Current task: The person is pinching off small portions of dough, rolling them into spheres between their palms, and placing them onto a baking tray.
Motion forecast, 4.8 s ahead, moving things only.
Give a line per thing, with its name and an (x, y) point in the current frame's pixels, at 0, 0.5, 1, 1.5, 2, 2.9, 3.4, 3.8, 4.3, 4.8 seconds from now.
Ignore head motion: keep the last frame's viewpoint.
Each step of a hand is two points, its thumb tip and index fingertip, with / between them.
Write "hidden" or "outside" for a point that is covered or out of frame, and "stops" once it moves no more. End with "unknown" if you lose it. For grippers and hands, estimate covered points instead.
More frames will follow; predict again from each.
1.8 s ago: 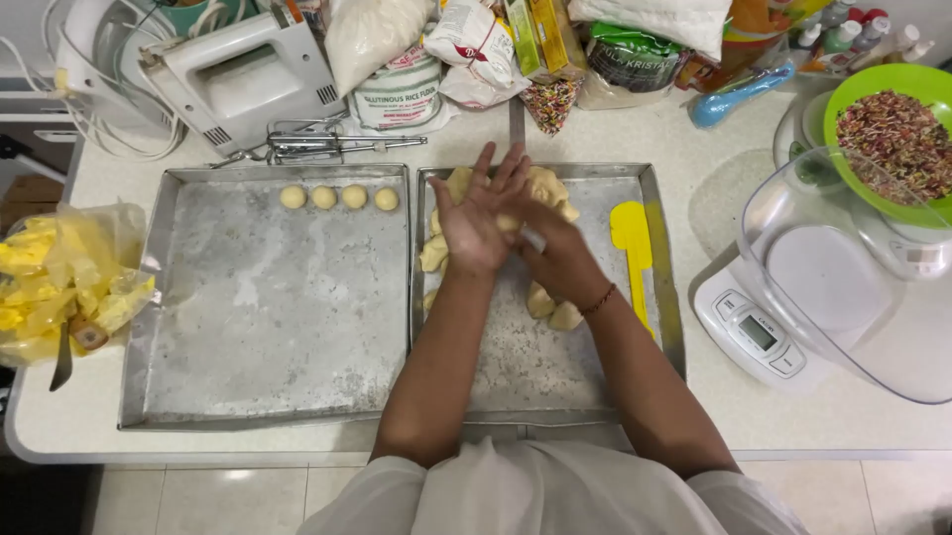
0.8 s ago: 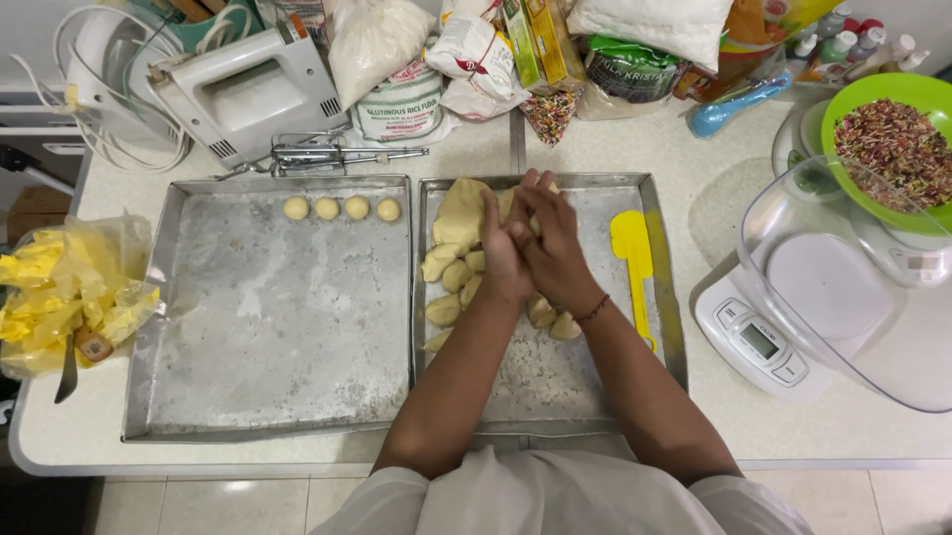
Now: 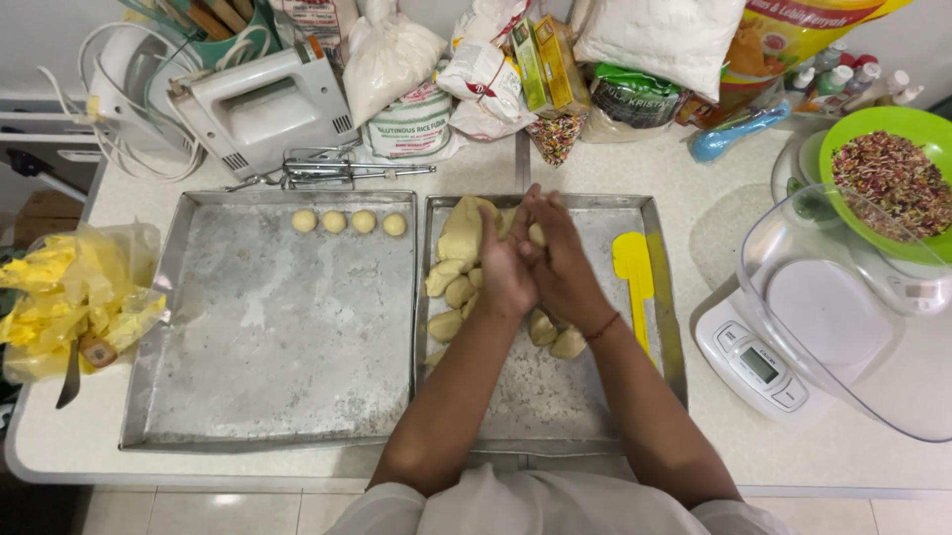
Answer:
small round dough ball: (535, 235) (531, 243) (527, 251) (523, 258) (534, 251) (515, 256) (504, 252) (493, 213) (233, 214) (270, 216)
left hand: (476, 203)/(535, 188) (482, 208)/(544, 199) (452, 208)/(517, 185) (448, 214)/(514, 185) (492, 188)/(552, 197) (487, 221)/(527, 223) (483, 217)/(506, 222) (499, 213)/(489, 192) (255, 218)/(234, 198) (282, 228)/(261, 197)
right hand: (520, 242)/(522, 205) (509, 271)/(492, 236) (498, 283)/(475, 256) (526, 274)/(514, 239) (533, 252)/(527, 219) (520, 255)/(522, 211) (620, 314)/(643, 361) (537, 264)/(553, 214) (530, 272)/(543, 212) (533, 272)/(543, 212)

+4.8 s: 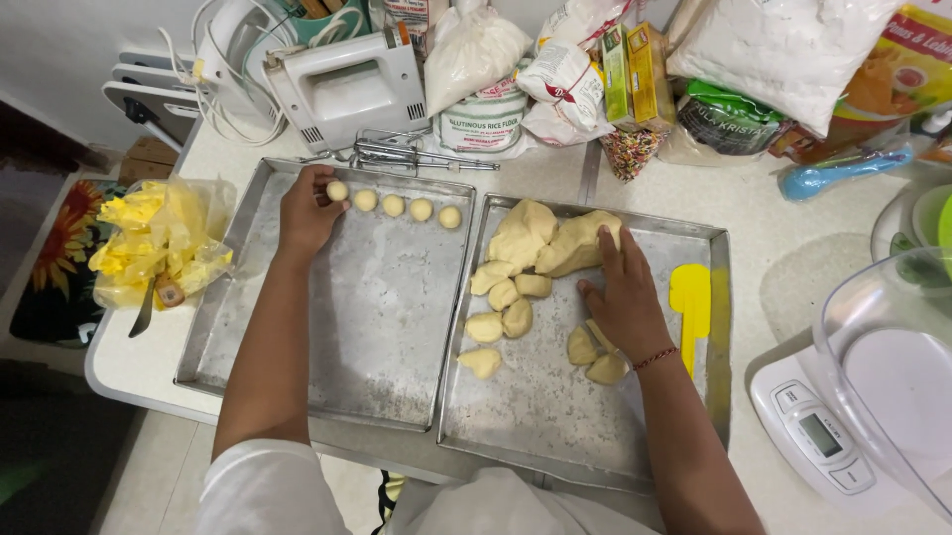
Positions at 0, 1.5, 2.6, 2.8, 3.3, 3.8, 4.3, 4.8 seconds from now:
small portion of pale dough: hidden (618, 265) (863, 369) (863, 369) (777, 282) (581, 267) (588, 268) (602, 268)
left hand: (346, 204)/(331, 172) (513, 228)/(510, 184) (603, 275)/(610, 249) (600, 270)/(608, 247) (606, 267)/(613, 254) (567, 236)/(590, 255) (582, 243)/(599, 249) (595, 247)/(610, 253)
right hand: (583, 287)/(604, 227) (606, 275)/(631, 258) outside/(928, 356) (919, 365)/(928, 352) (764, 289)/(816, 265) (569, 290)/(590, 251) (576, 276)/(591, 272) (609, 258)/(598, 248)

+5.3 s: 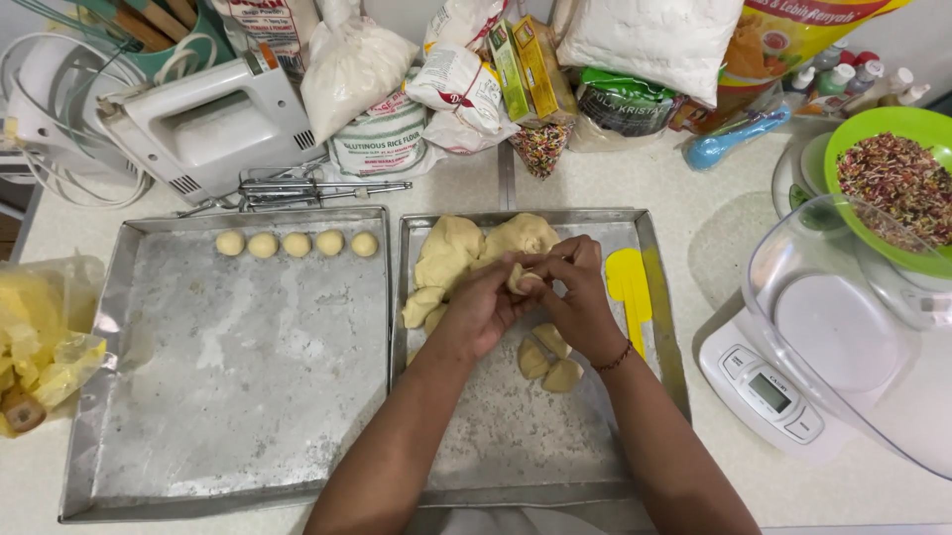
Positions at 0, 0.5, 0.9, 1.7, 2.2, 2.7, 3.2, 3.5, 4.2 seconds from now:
left hand: (510, 254)/(532, 255) (529, 252)/(547, 266) (513, 255)/(530, 267) (515, 248)/(540, 259) (528, 263)/(527, 247) (522, 250)/(535, 256) (529, 273)/(526, 251) (533, 246)/(547, 255) (528, 267)/(524, 251)
right hand: (522, 277)/(526, 284) (533, 272)/(535, 266) (529, 279)/(527, 266) (545, 268)/(550, 233) (512, 293)/(532, 233) (555, 260)/(542, 254) (507, 297)/(520, 256) (534, 272)/(534, 271) (516, 291)/(545, 259)

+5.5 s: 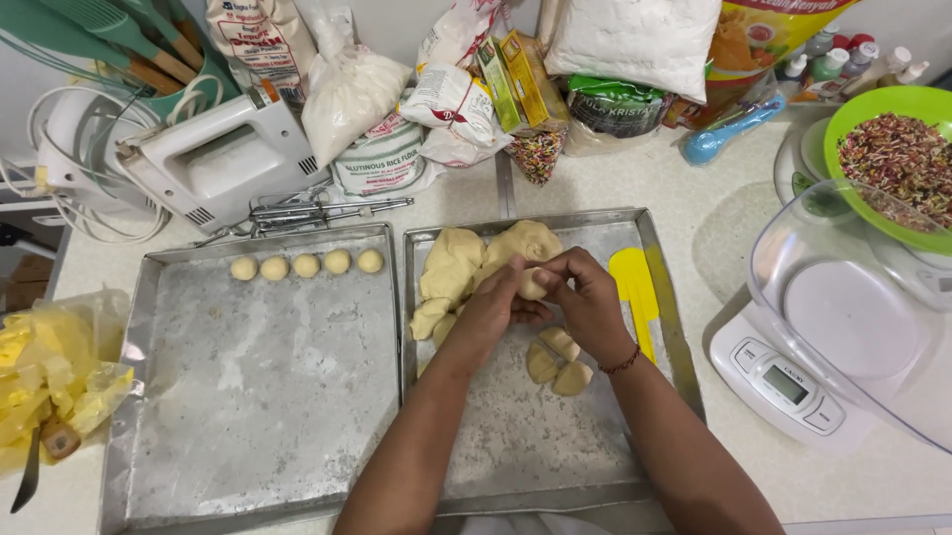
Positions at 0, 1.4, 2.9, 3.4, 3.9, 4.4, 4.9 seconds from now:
small portion of pale dough: (531, 284) (526, 273) (530, 263) (525, 268) (524, 269) (518, 276) (515, 274)
left hand: (518, 254)/(545, 264) (505, 252)/(540, 252) (523, 256)/(525, 244) (523, 255)/(531, 239) (525, 261)/(531, 245) (522, 258)/(533, 250) (533, 267)/(535, 256)
right hand: (540, 273)/(538, 270) (550, 258)/(542, 242) (554, 261)/(554, 237) (545, 267)/(544, 234) (539, 278)/(543, 235) (534, 284)/(533, 235) (532, 290)/(525, 261)

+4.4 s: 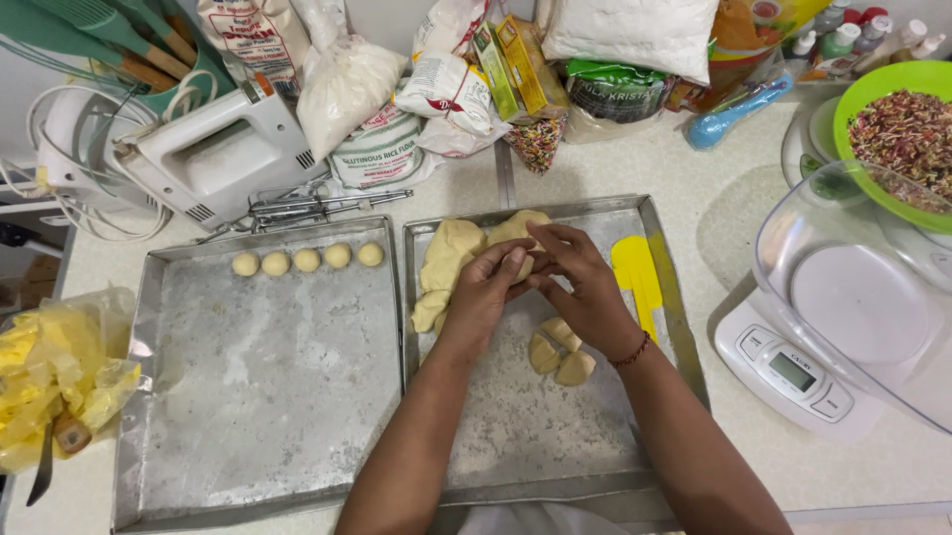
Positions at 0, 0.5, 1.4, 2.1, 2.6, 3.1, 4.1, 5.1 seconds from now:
left hand: (522, 248)/(534, 240) (533, 256)/(536, 246) (533, 272)/(480, 224) (514, 248)/(511, 236) (524, 255)/(528, 244) (506, 252)/(526, 252) (516, 262)/(512, 242) (520, 258)/(522, 236)
right hand: (535, 274)/(533, 225) (533, 280)/(525, 251) (546, 275)/(536, 284) (535, 280)/(531, 252) (514, 288)/(507, 239) (522, 264)/(524, 255) (533, 253)/(532, 243) (548, 241)/(547, 227)

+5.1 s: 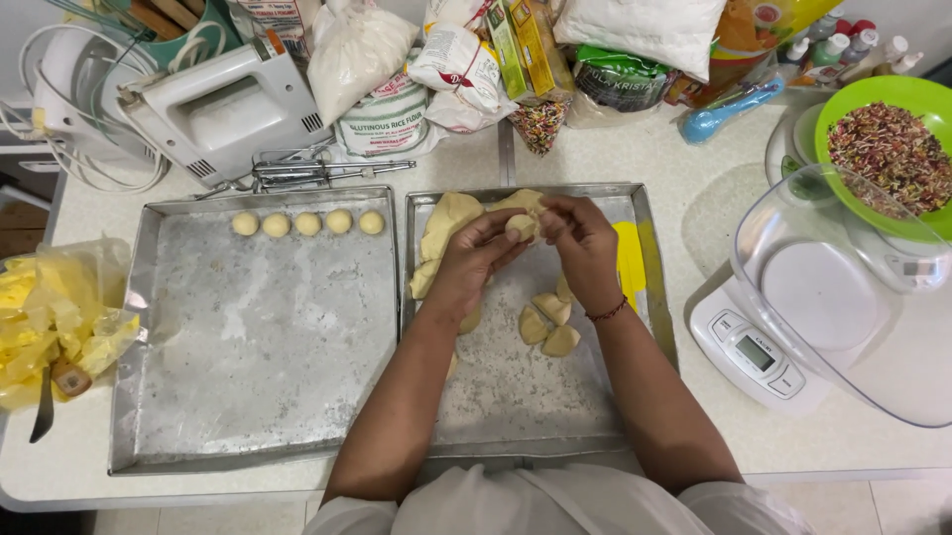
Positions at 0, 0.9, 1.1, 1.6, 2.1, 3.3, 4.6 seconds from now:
small portion of pale dough: (521, 227) (515, 230) (517, 232) (512, 232) (514, 236) (491, 223) (517, 235)
left hand: (519, 228)/(522, 208) (514, 224)/(523, 205) (516, 228)/(524, 208) (517, 228)/(522, 204) (516, 225)/(518, 200) (500, 217)/(487, 202) (511, 224)/(525, 215)
right hand: (547, 214)/(546, 200) (547, 210)/(541, 196) (527, 227)/(526, 214) (527, 228)/(522, 214) (527, 229)/(518, 216) (581, 194)/(548, 198) (528, 233)/(526, 223)

